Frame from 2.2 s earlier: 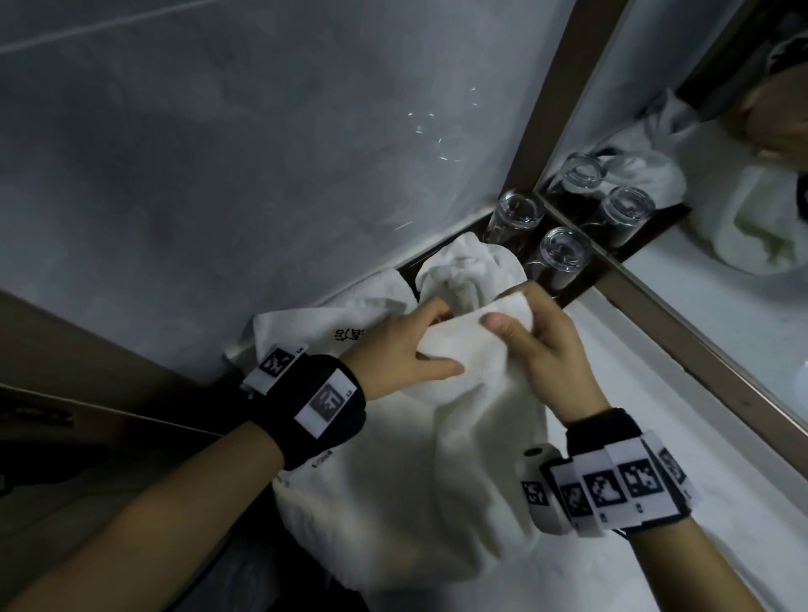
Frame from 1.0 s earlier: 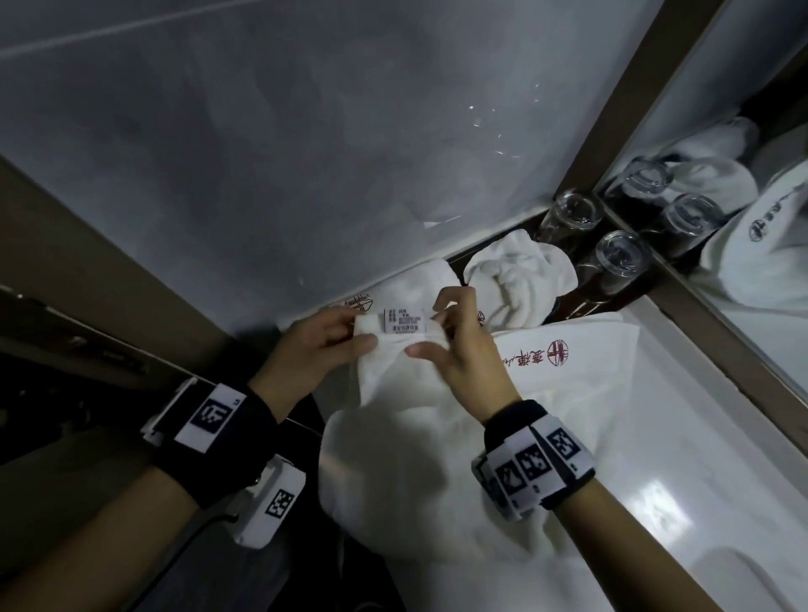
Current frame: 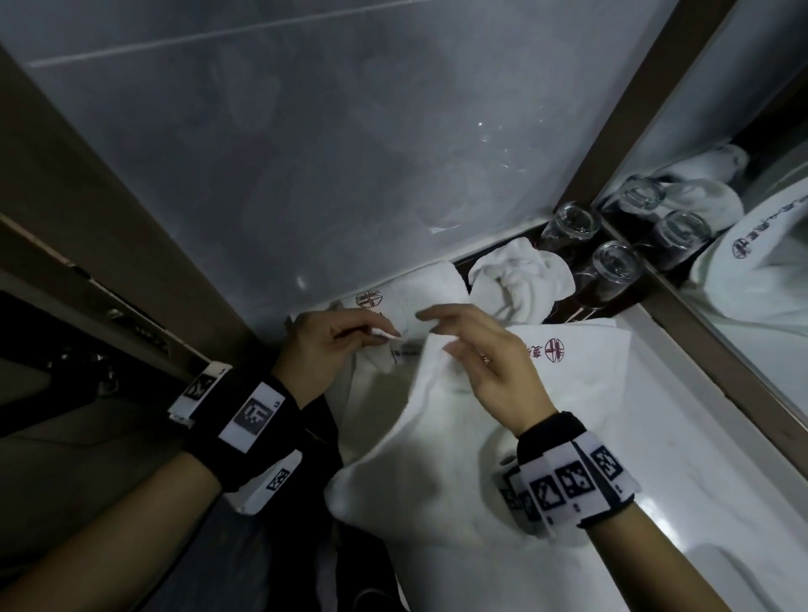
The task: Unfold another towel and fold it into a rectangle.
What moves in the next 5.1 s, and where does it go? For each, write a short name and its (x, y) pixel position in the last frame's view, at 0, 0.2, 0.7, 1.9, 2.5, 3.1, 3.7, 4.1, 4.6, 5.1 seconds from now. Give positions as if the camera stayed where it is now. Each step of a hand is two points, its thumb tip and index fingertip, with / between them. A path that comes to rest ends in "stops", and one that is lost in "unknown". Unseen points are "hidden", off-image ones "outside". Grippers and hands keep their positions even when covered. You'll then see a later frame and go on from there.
white hotel towel with red lettering: (461, 442) (454, 443) (459, 443) (435, 426) (456, 413) (446, 414) (465, 442) (480, 491) (482, 504) (489, 498)
left hand: (377, 334)/(396, 324) (391, 323)/(395, 312) (394, 334)/(410, 327) (332, 289)/(354, 278) (373, 364)/(385, 312) (429, 565)/(431, 495) (421, 563)/(438, 547) outside/(474, 595) (386, 448)/(406, 438) (389, 380)/(398, 366)
right hand: (449, 340)/(426, 336) (439, 357)/(411, 349) (420, 348)/(421, 346) (561, 373)/(568, 363) (578, 383)/(617, 345) (510, 526)/(539, 544) (632, 542)/(648, 584) (631, 574)/outside (589, 487)/(591, 455) (506, 401)/(518, 360)

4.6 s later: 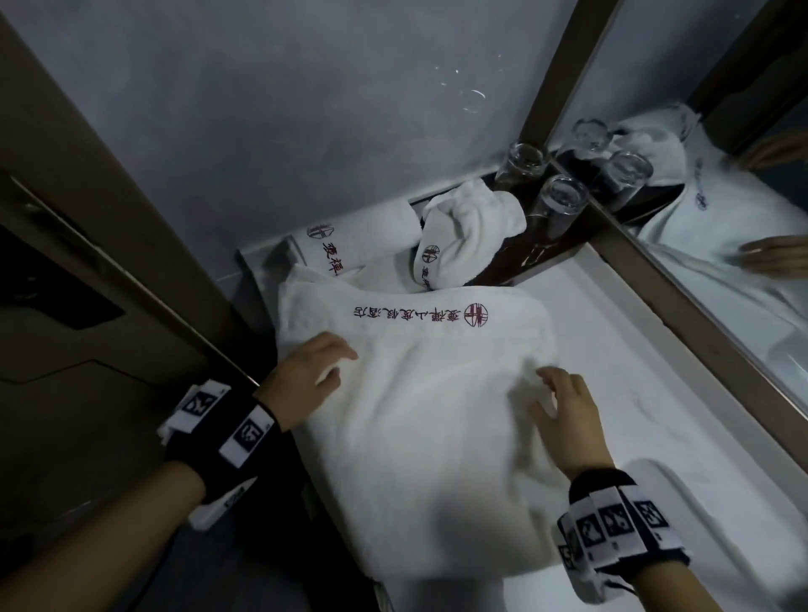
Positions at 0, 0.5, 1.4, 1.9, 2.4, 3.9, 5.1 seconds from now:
white hotel towel with red lettering: (429, 423) (438, 420) (427, 419) (434, 433) (397, 414) (398, 442) (419, 443)
left hand: (334, 370)/(355, 361) (342, 312)/(351, 299) (344, 298)/(356, 285) (321, 357)/(293, 316) (318, 310)/(321, 295) (294, 476)/(290, 456) (229, 549)/(245, 522)
right hand: (533, 404)/(537, 376) (458, 330)/(470, 291) (502, 319)/(496, 306) (450, 380)/(441, 335) (346, 330)/(344, 281) (372, 263)/(370, 266) (504, 416)/(536, 371)

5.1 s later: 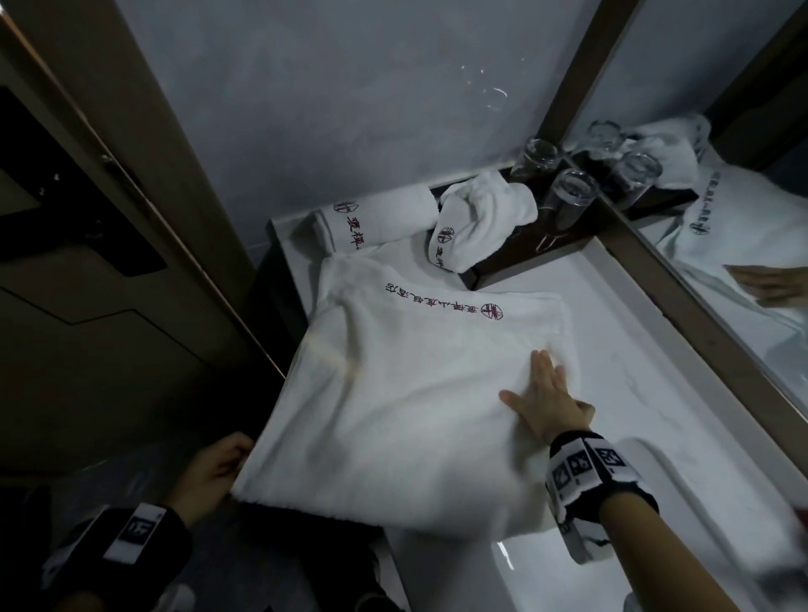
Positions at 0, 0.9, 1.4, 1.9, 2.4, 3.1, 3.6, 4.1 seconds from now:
white hotel towel with red lettering: (423, 404) (434, 408) (438, 411) (438, 410) (434, 397) (433, 409) (440, 398) (445, 398)
left hand: (245, 481)/(261, 458) (321, 497)/(319, 473) (262, 463)/(260, 482) (291, 475)/(280, 439) (342, 336)/(363, 286) (364, 279)/(367, 278) (363, 287)/(362, 279) (341, 275)/(350, 264)
right hand: (504, 387)/(537, 350) (527, 472)/(574, 433) (577, 503)/(591, 536) (576, 502)/(585, 472) (506, 375)/(515, 332) (509, 310)/(508, 304) (532, 315)/(540, 308) (555, 329)/(567, 309)

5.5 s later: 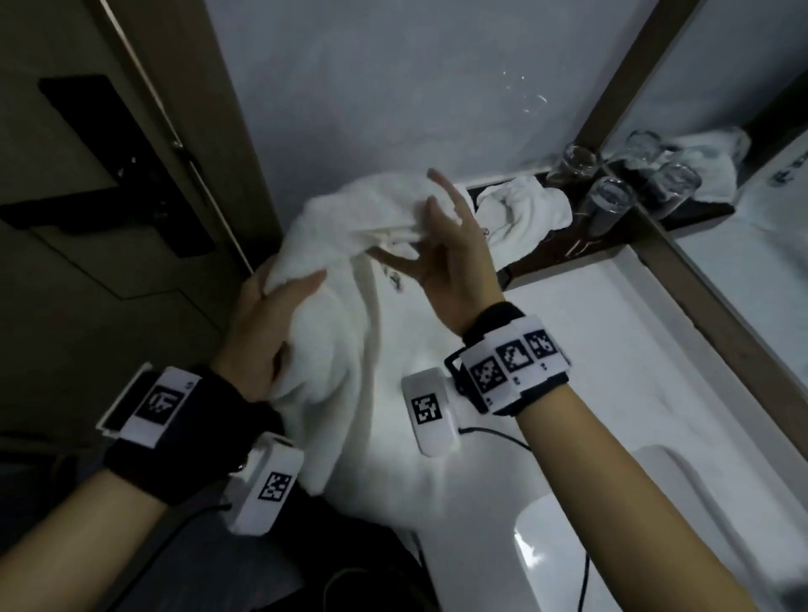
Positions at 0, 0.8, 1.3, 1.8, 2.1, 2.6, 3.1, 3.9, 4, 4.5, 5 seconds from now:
white hotel towel with red lettering: (366, 341) (440, 340) (449, 373) (449, 397) (453, 405) (442, 394) (449, 396) (458, 404) (459, 404) (459, 401) (466, 402)
left hand: (321, 270)/(321, 252) (456, 385)/(482, 365) (419, 459)/(428, 412) (454, 519)/(452, 506) (408, 426)/(431, 429) (388, 322)/(389, 272) (372, 319)/(398, 307) (356, 332)/(346, 317) (361, 330)/(352, 320) (353, 310)/(335, 303) (355, 289)/(334, 291)
right hand: (416, 208)/(416, 182) (501, 379)/(538, 377) (568, 426)/(591, 422) (510, 422)/(537, 377) (547, 404)/(566, 387) (461, 303)/(458, 262) (449, 315)/(463, 292) (491, 312)/(516, 298) (511, 309)/(534, 305) (555, 298)/(568, 309) (571, 315)/(589, 330)

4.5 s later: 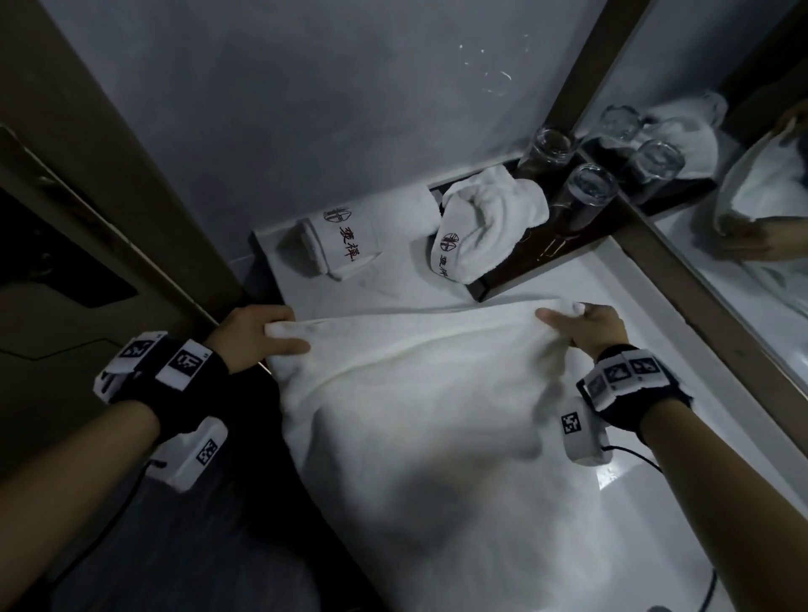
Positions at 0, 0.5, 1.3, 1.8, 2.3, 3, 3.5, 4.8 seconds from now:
white hotel towel with red lettering: (442, 442) (449, 440) (448, 416) (449, 426) (456, 424) (458, 438) (455, 433) (460, 441)
left hand: (310, 351)/(287, 345) (312, 323)/(286, 329) (315, 290)/(326, 280) (395, 375)/(413, 336) (471, 490)/(467, 448) (467, 503)/(469, 517) (459, 438)/(448, 370) (419, 524)/(410, 463)
right hand: (538, 310)/(552, 317) (556, 324)/(577, 340) (571, 312)/(565, 303) (563, 366)/(583, 342) (587, 429)/(595, 431) (597, 445)/(605, 450) (554, 449)/(594, 437) (577, 527)/(623, 566)

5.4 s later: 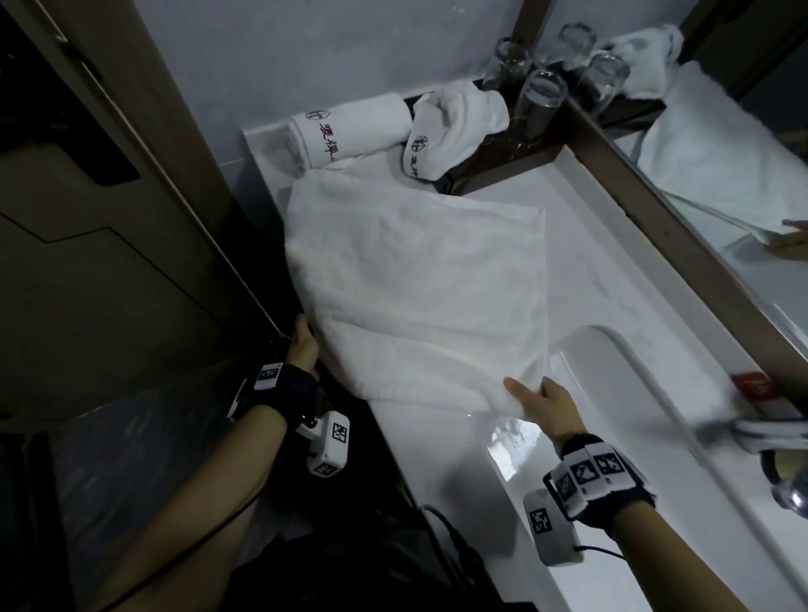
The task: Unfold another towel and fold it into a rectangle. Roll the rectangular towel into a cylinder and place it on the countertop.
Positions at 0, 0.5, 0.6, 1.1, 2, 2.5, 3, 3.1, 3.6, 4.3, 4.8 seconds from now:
white hotel towel with red lettering: (423, 293) (416, 299) (409, 304) (403, 323) (412, 259) (402, 253) (406, 254) (406, 254) (406, 257) (405, 256) (412, 262)
left hand: (304, 310)/(323, 323) (277, 337)/(278, 337) (261, 346)/(261, 347) (250, 377)/(245, 363) (284, 195)/(280, 197) (290, 191)/(280, 204) (368, 239)/(367, 198) (370, 241)/(365, 201) (333, 287)/(365, 251) (328, 151)/(336, 139) (399, 322)/(405, 256)
right hand: (506, 378)/(538, 397) (517, 379)/(522, 382) (522, 385)/(534, 381) (528, 406)/(545, 419) (559, 251)/(577, 256) (533, 216)/(543, 219) (453, 231)/(468, 205) (450, 237)/(469, 207) (508, 313)/(485, 248) (546, 249)/(555, 248) (436, 307)/(460, 264)

